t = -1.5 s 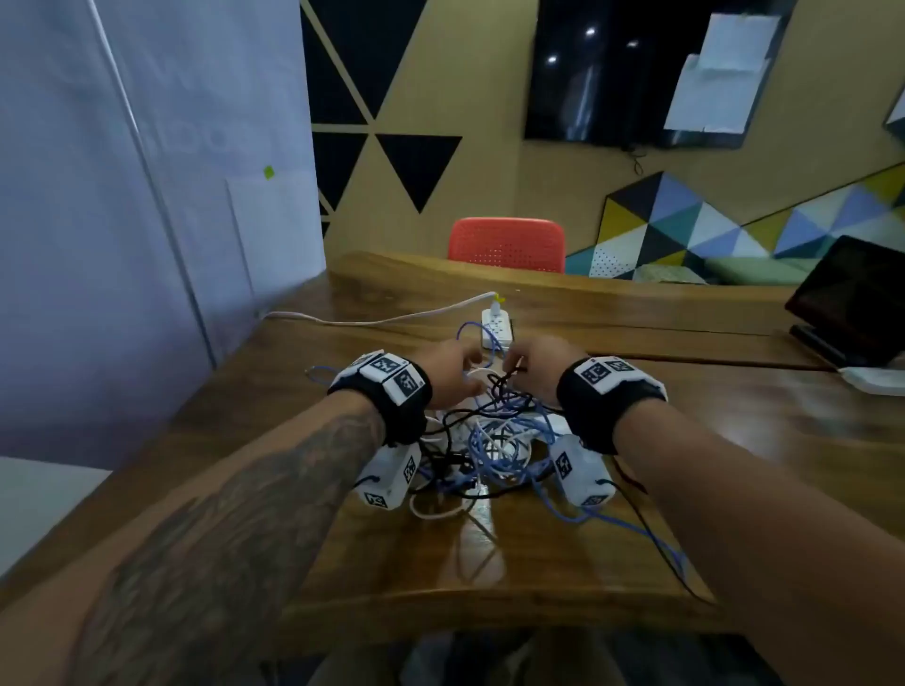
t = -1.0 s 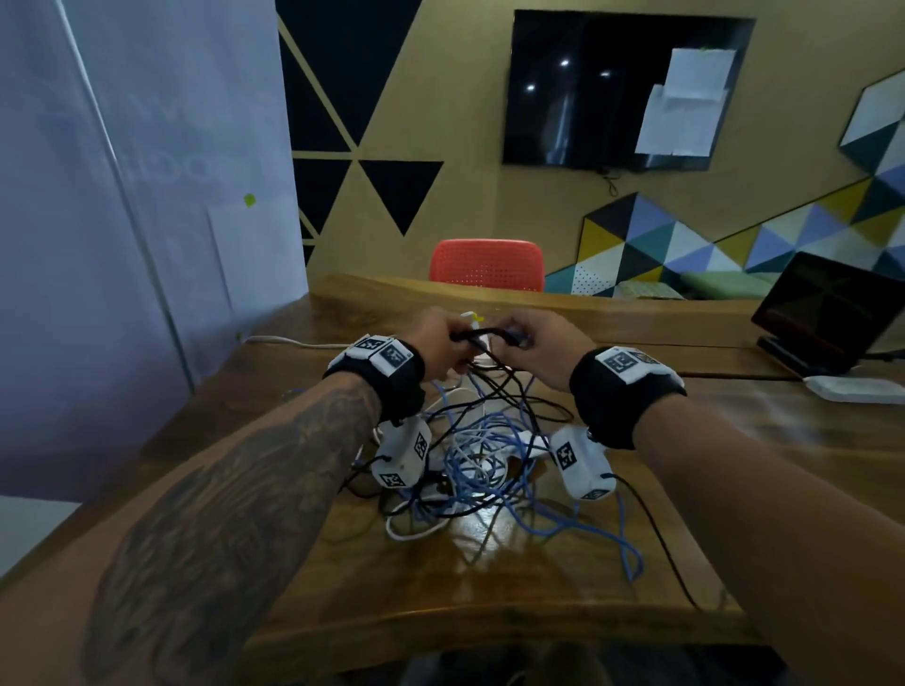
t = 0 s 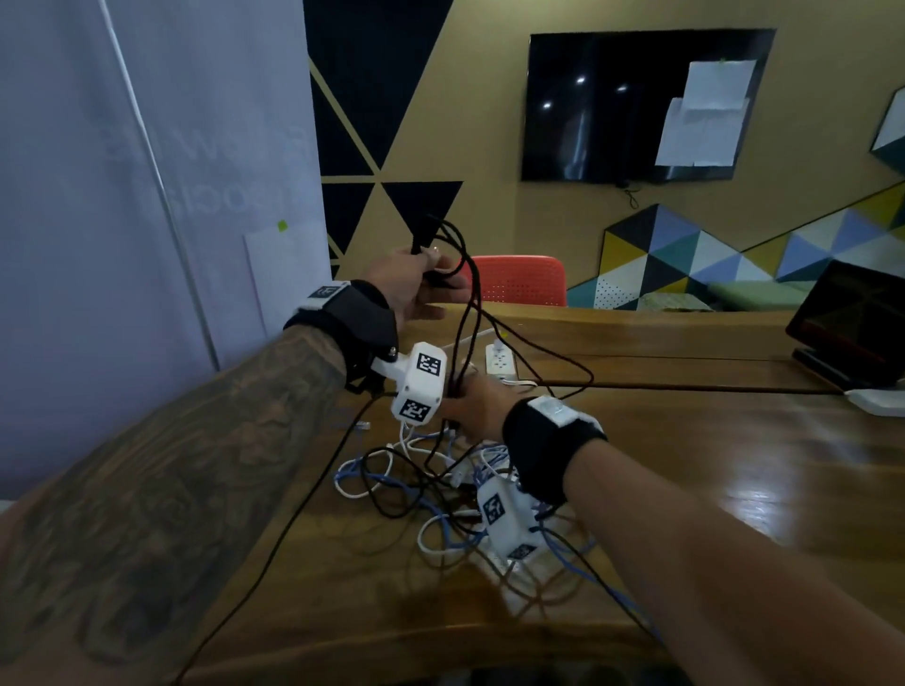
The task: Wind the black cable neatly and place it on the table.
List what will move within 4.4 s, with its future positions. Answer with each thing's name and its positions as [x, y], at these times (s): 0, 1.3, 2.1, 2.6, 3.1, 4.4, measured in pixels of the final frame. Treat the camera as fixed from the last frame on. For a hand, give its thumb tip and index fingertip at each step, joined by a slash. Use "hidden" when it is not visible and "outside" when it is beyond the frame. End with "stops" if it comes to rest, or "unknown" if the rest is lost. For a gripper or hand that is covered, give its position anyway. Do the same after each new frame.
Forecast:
black cable: [470, 318] [423, 280] [436, 219] [433, 551] outside outside
left hand: [434, 251]/[452, 264] [398, 254]/[414, 231] [394, 203]/[416, 228] [378, 583]/[379, 634] outside/[382, 676] [327, 678]/outside
right hand: [421, 402]/[432, 416] [426, 402]/[435, 405] [471, 227]/[463, 240] [473, 588]/[478, 590] outside outside

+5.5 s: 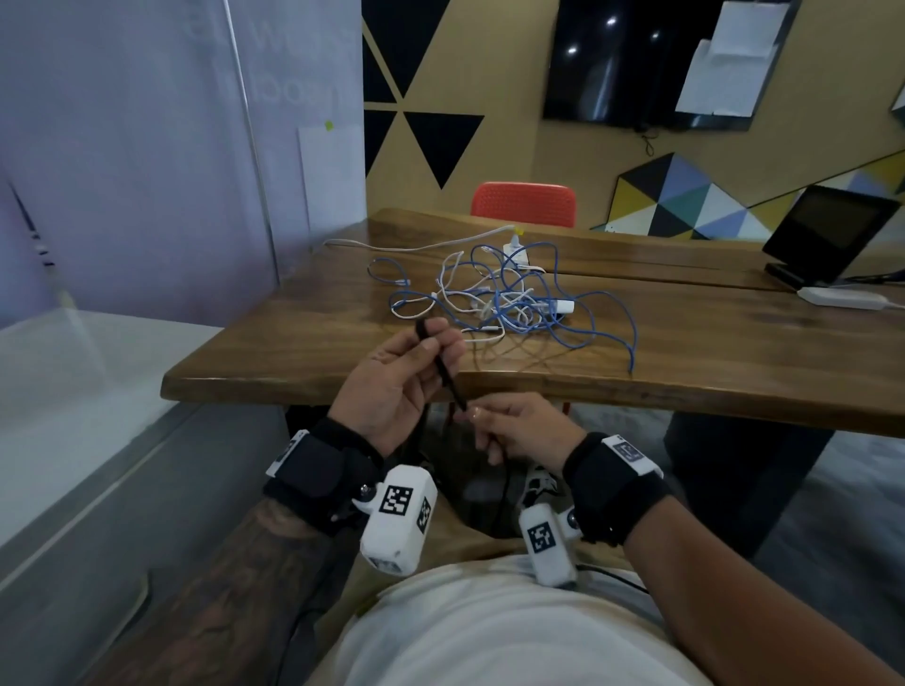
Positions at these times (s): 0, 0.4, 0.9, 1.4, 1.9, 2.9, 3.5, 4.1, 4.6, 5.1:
black cable: [450, 382] [430, 397] [480, 392] [432, 397] [476, 406] [464, 408] [453, 380] [454, 389] [460, 379] [430, 390]
left hand: [435, 347]/[447, 328] [424, 368]/[434, 351] [480, 386]/[507, 396] [416, 365]/[432, 358] [475, 406]/[498, 415] [464, 400]/[486, 400] [446, 373]/[476, 369] [452, 388]/[468, 384] [455, 364]/[487, 362] [426, 373]/[445, 366]
right hand: [469, 413]/[457, 419] [456, 421]/[457, 437] [507, 350]/[499, 353] [451, 438]/[445, 452] [494, 374]/[486, 377] [471, 419]/[484, 434] [485, 384]/[473, 386] [468, 407]/[476, 418] [500, 374]/[490, 379] [466, 403]/[475, 415]

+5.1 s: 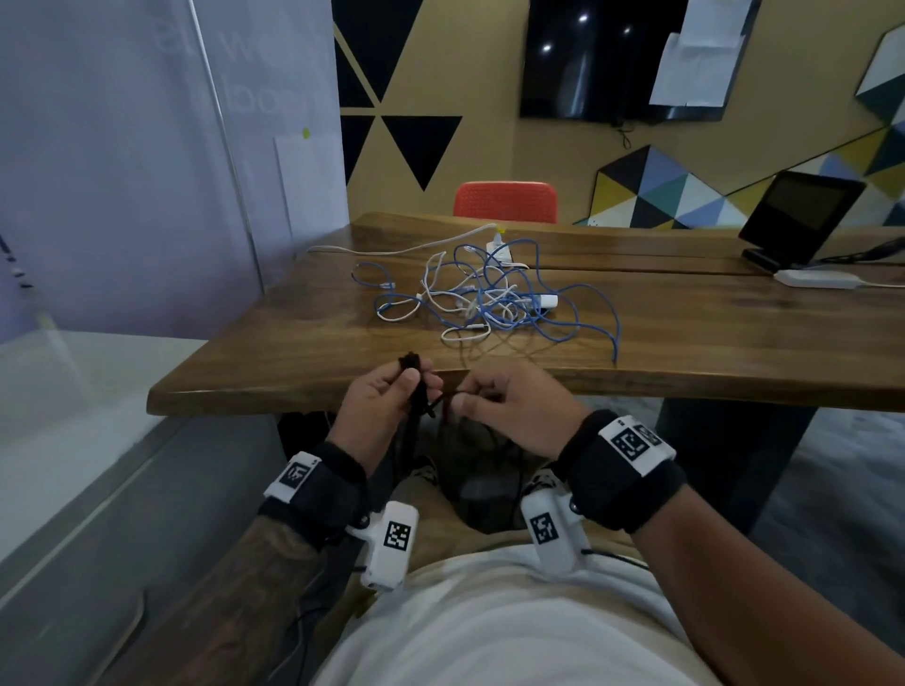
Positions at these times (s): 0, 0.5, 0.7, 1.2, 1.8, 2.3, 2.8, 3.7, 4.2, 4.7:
black cable: [417, 389] [467, 390] [413, 352] [353, 343] [319, 341] [308, 348] [406, 355] [445, 357] [427, 357] [462, 349]
left hand: [413, 373]/[431, 365] [450, 375]/[467, 386] [383, 326]/[397, 327] [315, 323]/[324, 320] [285, 324]/[295, 322] [275, 335]/[282, 332] [391, 326]/[404, 330] [431, 344]/[460, 337] [429, 353]/[446, 343] [457, 337]/[486, 328]
right hand: [453, 400]/[462, 411] [487, 355]/[481, 359] [480, 394]/[467, 411] [490, 425]/[495, 431] [522, 400]/[513, 401] [540, 407]/[545, 429] [498, 387]/[506, 367] [475, 360]/[465, 369] [450, 392]/[453, 406] [481, 351]/[464, 342]

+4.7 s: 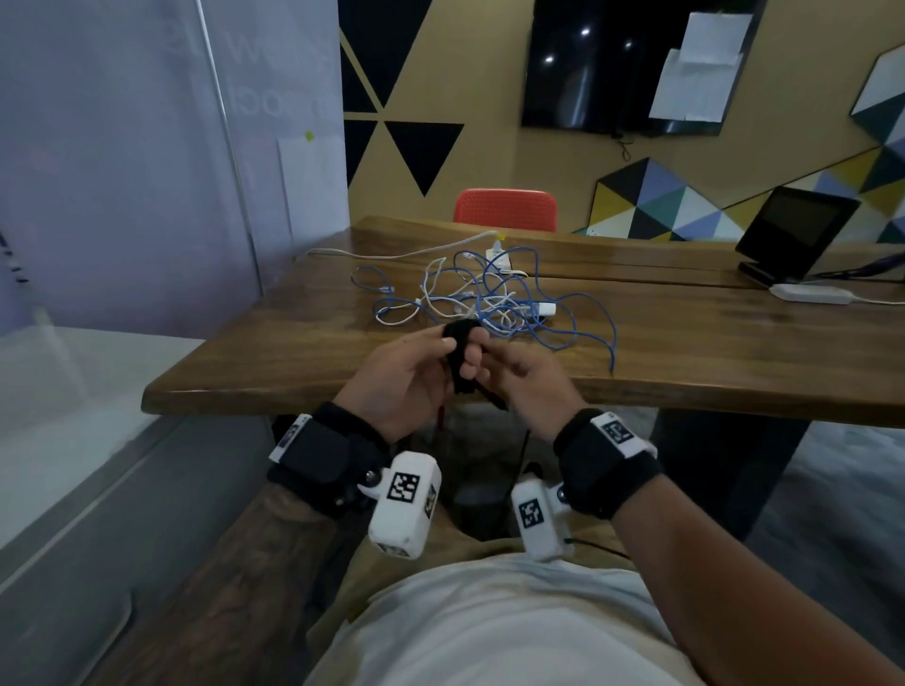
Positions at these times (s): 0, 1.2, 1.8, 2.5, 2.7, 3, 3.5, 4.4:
black cable: [461, 355] [421, 350] [458, 391] [450, 378] [463, 388] [436, 348] [456, 383] [457, 358]
left hand: [457, 343]/[485, 334] [410, 332]/[433, 319] [460, 381]/[482, 392] [450, 371]/[467, 373] [464, 374]/[484, 389] [425, 328]/[448, 316] [457, 364]/[472, 384] [462, 363]/[471, 362]
right hand: [479, 358]/[463, 348] [452, 430]/[440, 439] [486, 357]/[483, 348] [476, 362]/[475, 370] [499, 344]/[493, 347] [461, 400]/[453, 413] [473, 372]/[478, 385] [469, 380]/[473, 391]

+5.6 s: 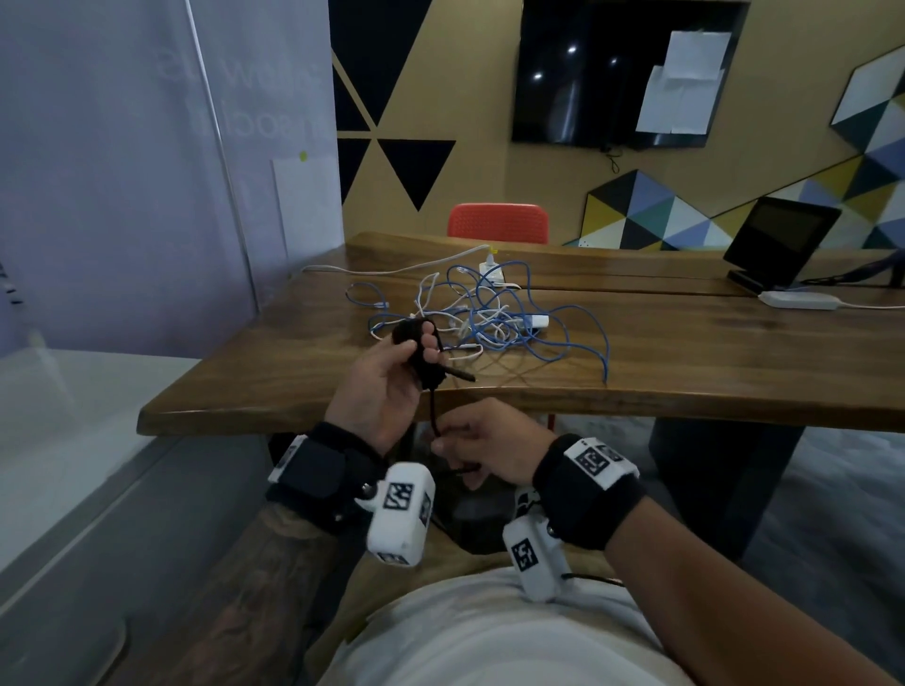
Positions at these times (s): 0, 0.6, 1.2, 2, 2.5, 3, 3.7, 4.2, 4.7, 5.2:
black cable: [421, 355] [450, 389] [435, 365] [446, 376] [458, 395] [461, 407] [422, 371] [425, 368] [458, 389] [444, 371]
left hand: [417, 347]/[434, 328] [468, 413]/[474, 389] [414, 329]/[439, 349] [429, 341]/[442, 363] [467, 368]/[459, 387] [463, 372]/[464, 368] [411, 314]/[410, 336] [409, 310]/[411, 331] [448, 327]/[467, 348] [435, 320]/[445, 330]
right hand: [435, 443]/[444, 455] [488, 408]/[470, 382] [486, 368]/[482, 379] [472, 359]/[460, 390] [463, 395]/[457, 389] [456, 408]/[469, 410] [485, 355]/[462, 408] [508, 348]/[492, 361] [489, 361]/[481, 375] [449, 405]/[448, 332]

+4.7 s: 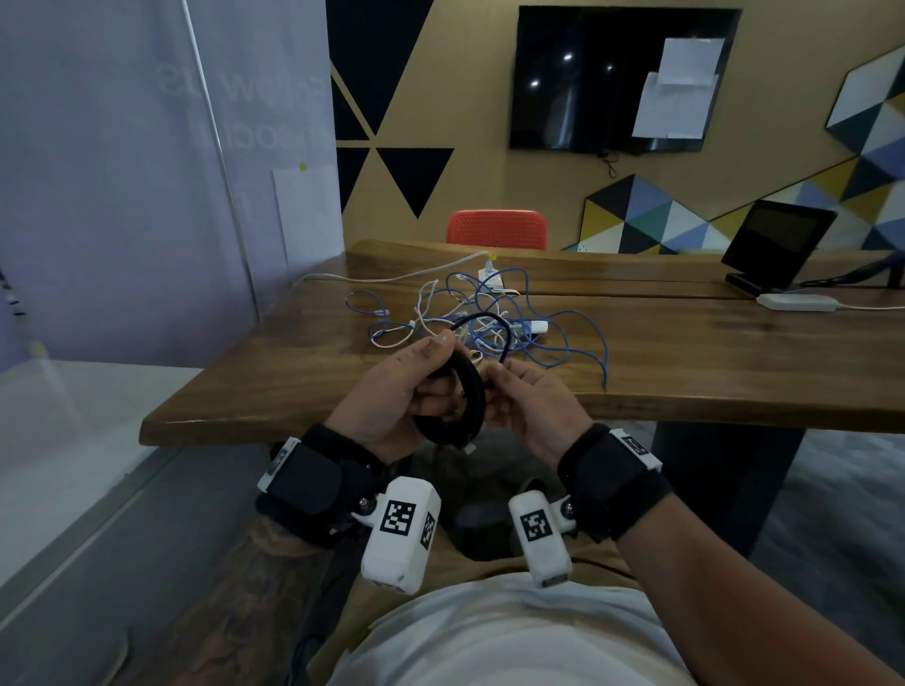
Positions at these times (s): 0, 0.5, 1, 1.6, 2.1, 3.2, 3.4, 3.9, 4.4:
black cable: [457, 396] [443, 378] [462, 404] [463, 410] [470, 416] [452, 419] [460, 422] [464, 401] [468, 402]
left hand: [446, 335]/[465, 356] [434, 328]/[444, 338] [462, 355]/[467, 366] [469, 357]/[476, 366] [478, 368]/[476, 373] [456, 374]/[460, 381] [473, 387]/[467, 386] [460, 354]/[460, 360] [454, 347]/[477, 359]
right hand: [488, 367]/[480, 381] [448, 412]/[447, 340] [462, 374]/[463, 372] [481, 355]/[470, 340] [487, 358]/[482, 346] [570, 298]/[568, 306] [585, 297]/[583, 305] [475, 365]/[459, 354] [483, 348]/[473, 369]

